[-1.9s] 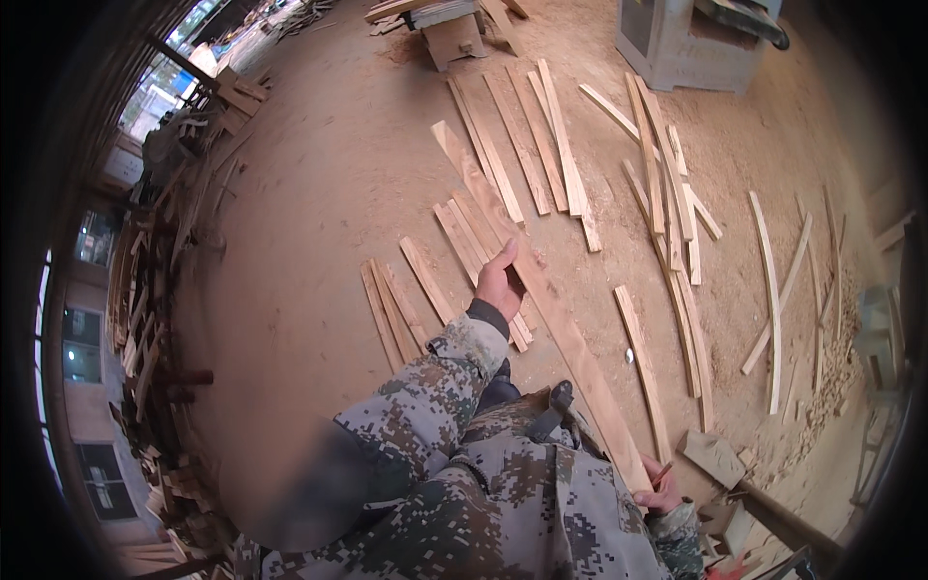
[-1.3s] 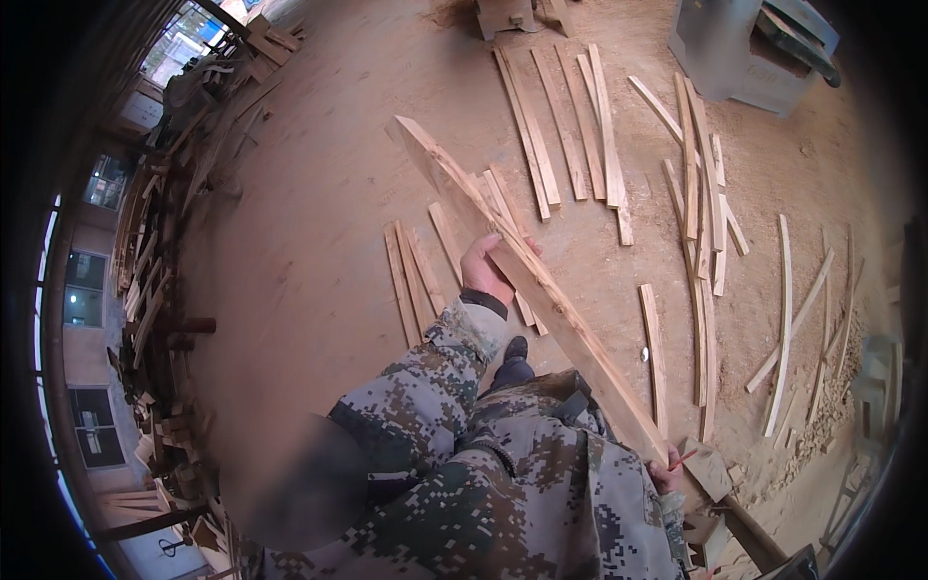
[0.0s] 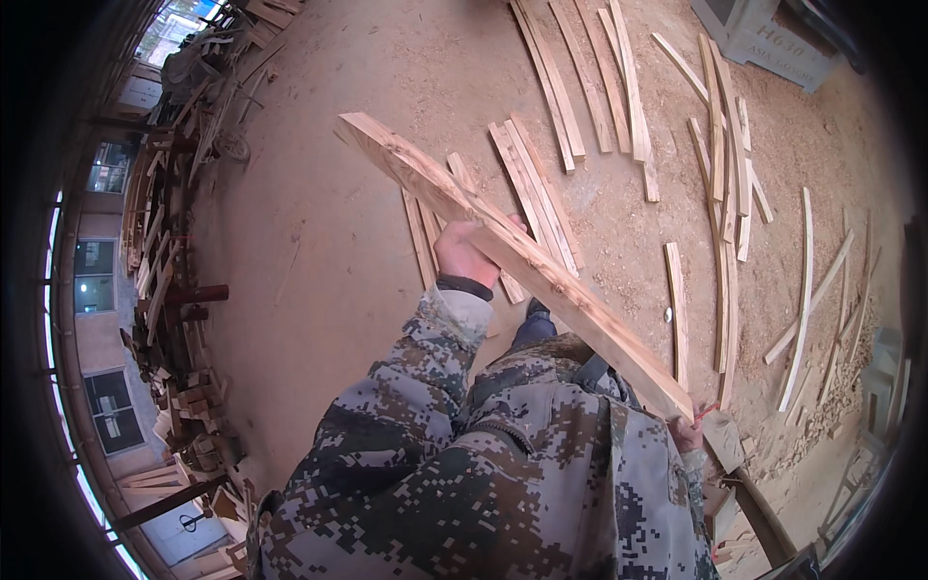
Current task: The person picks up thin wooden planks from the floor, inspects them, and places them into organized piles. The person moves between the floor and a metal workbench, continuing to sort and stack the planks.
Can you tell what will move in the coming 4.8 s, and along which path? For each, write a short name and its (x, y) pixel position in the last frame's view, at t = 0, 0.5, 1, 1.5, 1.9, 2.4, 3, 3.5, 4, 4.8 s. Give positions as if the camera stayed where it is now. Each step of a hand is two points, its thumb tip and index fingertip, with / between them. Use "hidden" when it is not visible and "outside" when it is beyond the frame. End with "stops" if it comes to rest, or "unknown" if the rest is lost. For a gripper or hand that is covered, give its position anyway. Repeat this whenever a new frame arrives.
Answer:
tapered wooden plank: (515, 254) (520, 273) (522, 273) (542, 254) (551, 263) (579, 286) (632, 321) (639, 332) (644, 330) (656, 332)
red pencil: (706, 410) (707, 413) (715, 411) (713, 412) (703, 433) (694, 437) (664, 376) (671, 397) (674, 394) (693, 430)
left hand: (470, 223)/(490, 204) (476, 225)/(490, 218) (479, 227)/(488, 221) (518, 251)/(537, 243) (536, 253)/(542, 242) (556, 266)/(543, 249) (532, 301)/(525, 293) (510, 316)/(496, 306) (511, 318)/(497, 310) (498, 340)/(482, 326)
right hand: (677, 420)/(689, 393) (687, 419)/(682, 400) (698, 413)/(692, 403) (695, 422)/(688, 397) (688, 451)/(676, 432) (671, 454)/(662, 440) (642, 376)/(638, 380) (664, 386)/(647, 387) (665, 386)/(648, 393) (673, 431)/(670, 434)

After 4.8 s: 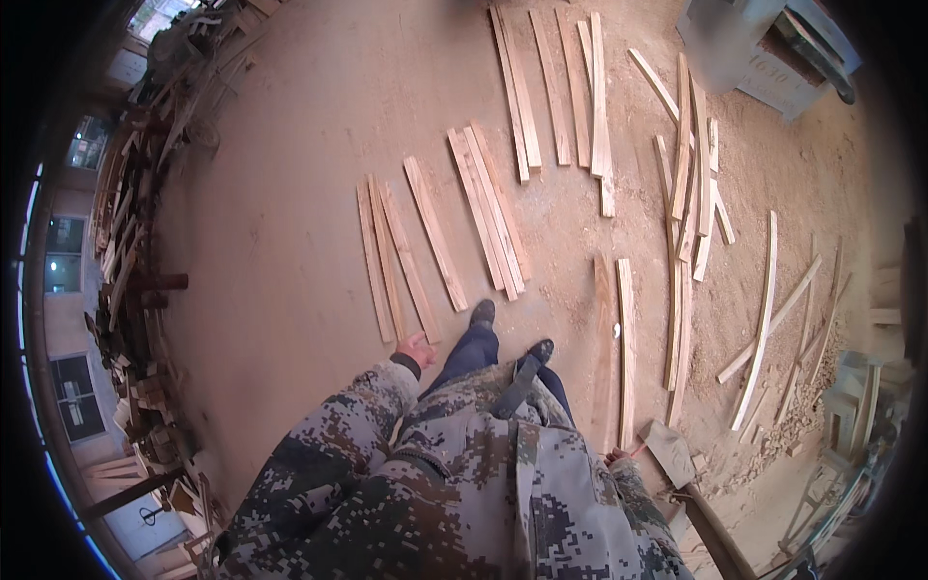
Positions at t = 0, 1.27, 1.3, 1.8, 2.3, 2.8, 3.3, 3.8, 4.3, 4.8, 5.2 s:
tapered wooden plank: (603, 348) (576, 339) stops
red pencil: (635, 448) (573, 413) (561, 412) (536, 397) (516, 393) (567, 419) (588, 425) (569, 411) (525, 429) (489, 487) (542, 480)
left hand: (435, 351)/(421, 336) (370, 389)/(365, 374) (364, 390)/(358, 375) (357, 407)/(353, 397) (362, 421)/(356, 409) (371, 392)/(363, 376) (386, 404)/(379, 389) (377, 396)/(369, 377) (352, 361)/(350, 339) (379, 350)/(381, 332) (379, 423)/(372, 429)
right hand: (614, 447)/(611, 450) (553, 417)/(551, 418) (540, 418)/(538, 419) (519, 402)/(519, 405) (498, 400)/(506, 409) (549, 420)/(547, 422) (576, 427)/(569, 429) (555, 409)/(550, 412) (514, 429)/(506, 435) (481, 488)/(481, 492) (534, 485)/(537, 490)

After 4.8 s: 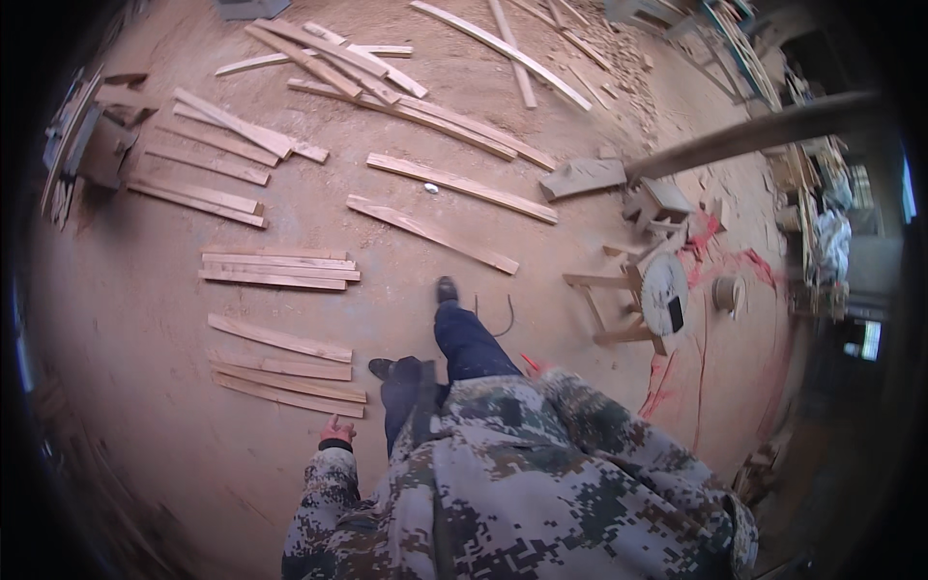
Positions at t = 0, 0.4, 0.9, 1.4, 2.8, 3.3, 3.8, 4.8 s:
long wide cracked plank: (464, 186) (464, 186) (464, 186) (442, 183) (419, 346) (296, 366) (281, 369) (260, 365)
red pencil: (529, 361) (544, 304) (525, 225) (517, 209) (524, 344) (339, 377) (322, 388) (422, 284)
left hand: (347, 418)/(335, 410) (415, 447)/(420, 457) (495, 349)/(474, 341) (468, 319)/(451, 313) (422, 347)/(413, 343) (335, 402)/(336, 395) (390, 448)/(396, 442) (407, 402)/(399, 404)
right hand: (527, 369)/(534, 371) (545, 313)/(555, 314) (531, 232)/(532, 222) (524, 219)/(521, 207) (542, 374)/(529, 367) (359, 398)/(351, 388) (330, 404)/(333, 401) (424, 293)/(435, 297)

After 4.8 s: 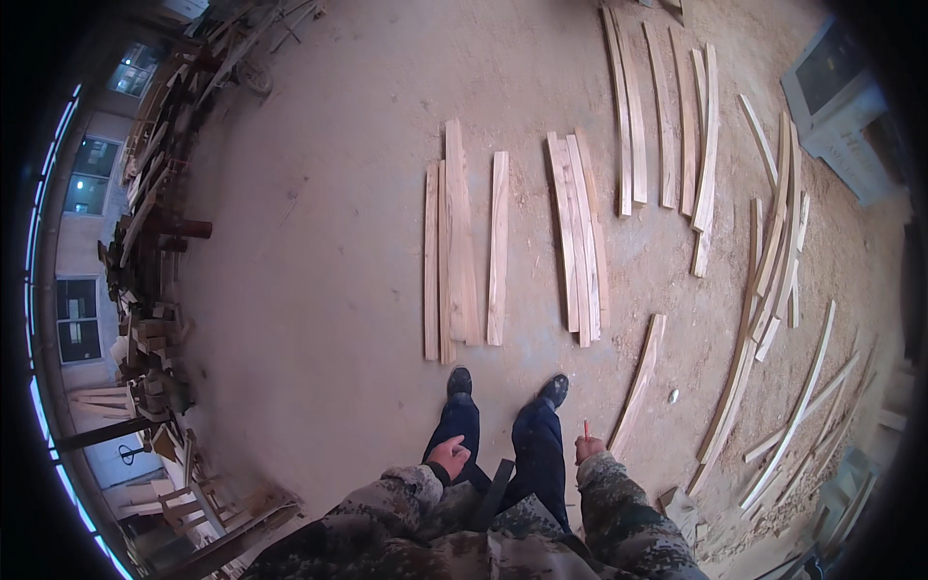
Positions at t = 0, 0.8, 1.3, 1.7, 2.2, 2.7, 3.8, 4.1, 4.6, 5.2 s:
smooth wooden plank: (564, 232) (564, 232) (564, 232) (564, 232) (558, 229) (543, 233) (544, 241) (548, 270) (543, 275) (564, 283)
red pencil: (586, 431) (600, 439) (580, 409) (585, 362) (567, 341) (556, 336) (539, 363) (529, 407) (558, 396) (629, 284)
left hand: (467, 453)/(460, 437) (481, 446)/(479, 429) (479, 444)/(478, 420) (485, 435)/(478, 410) (479, 408)/(470, 387) (474, 397)/(467, 376) (483, 412)/(475, 393) (508, 395)/(498, 388) (541, 342)/(534, 344) (430, 389)/(418, 337)
right hand: (577, 437)/(573, 445) (584, 441)/(584, 446) (567, 407)/(561, 415) (572, 364)/(567, 369) (560, 338)/(555, 344) (558, 328)/(545, 328) (545, 349)/(527, 348) (542, 393)/(515, 392) (545, 390)/(522, 400) (615, 253)/(583, 240)

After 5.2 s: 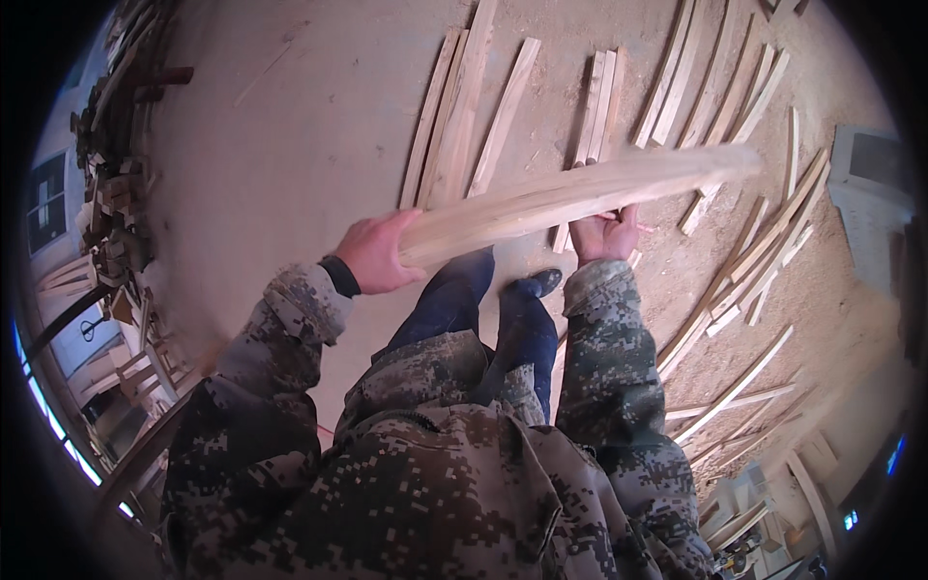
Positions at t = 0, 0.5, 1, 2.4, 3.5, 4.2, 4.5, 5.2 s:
smooth wooden plank: (573, 196) (556, 209) (552, 207) (491, 248) (551, 161) stops
knotted wooden plank: (428, 119) (428, 119) (428, 119) (428, 119) (429, 136) (406, 161) (402, 150) (411, 120)
narrow tan wooden plank: (442, 119) (442, 119) (442, 119) (442, 119) (442, 119) (442, 119) (442, 119) (457, 151)
red pencil: (638, 225) (653, 269) (650, 275) (506, 283) (474, 269) (417, 273) (421, 259) (428, 236)
left hand: (419, 270)/(417, 212) (358, 244)/(344, 186) (351, 227)/(340, 169) (431, 348)/(435, 333) (410, 224)/(411, 210) (390, 213)/(402, 217) (397, 210)/(396, 199) (370, 235)/(370, 222)
right hand: (635, 192)/(608, 165) (665, 235)/(645, 198) (663, 245)/(647, 213) (488, 276)/(479, 272) (458, 263)/(455, 260) (394, 273)/(392, 276) (374, 266)/(383, 264) (420, 241)/(438, 241)

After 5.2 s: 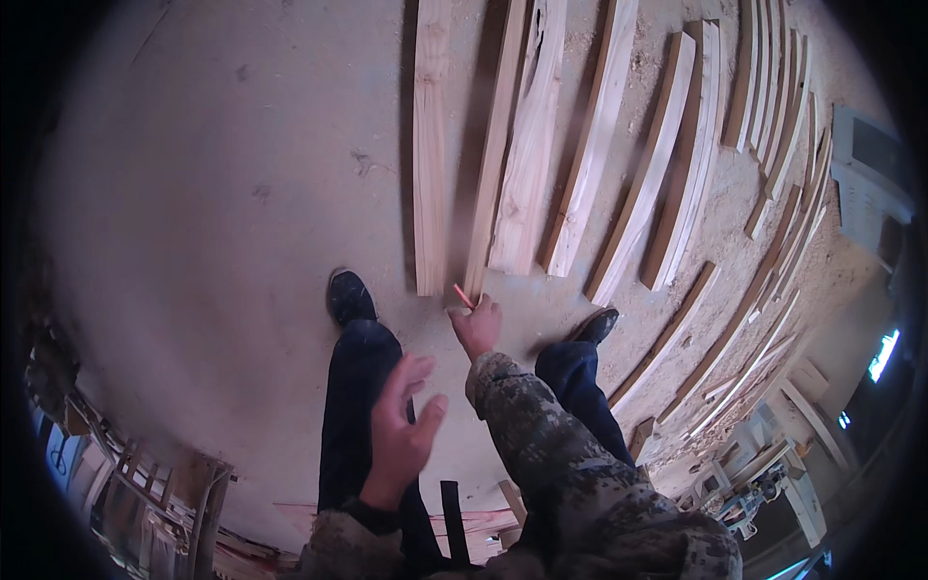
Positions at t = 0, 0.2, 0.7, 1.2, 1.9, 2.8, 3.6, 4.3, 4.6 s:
long wide cracked plank: (531, 130) (531, 130) (531, 130) (531, 130) (531, 130) (543, 100) (510, 49) stops
narrow tan wooden plank: (493, 145) (496, 129) (497, 126) (516, 128) (525, 106) (507, 106) stops
pinkish wooden plank: hidden hidden hidden hidden hidden hidden (524, 88) (536, 109) (548, 118)
red pencil: (464, 297) (467, 281) (497, 316) hidden hidden (521, 265) (494, 253) (541, 270) (543, 287)
left hand: (438, 401)/(413, 357) (447, 403)/(427, 355) (474, 370)/(455, 328) (483, 354)/(461, 313) (512, 346)/(476, 292) (513, 358)/(487, 312) (519, 346)/(496, 299) (527, 350)/(503, 301) (532, 350)/(507, 301)
right hand: (455, 310)/(480, 302) (458, 288)/(472, 291) (478, 317)/(468, 321) (493, 325)/(474, 325) (497, 374)/(466, 358) (511, 286)/(521, 273) (499, 268)/(524, 255) (514, 290)/(505, 279) (530, 289)/(504, 281)

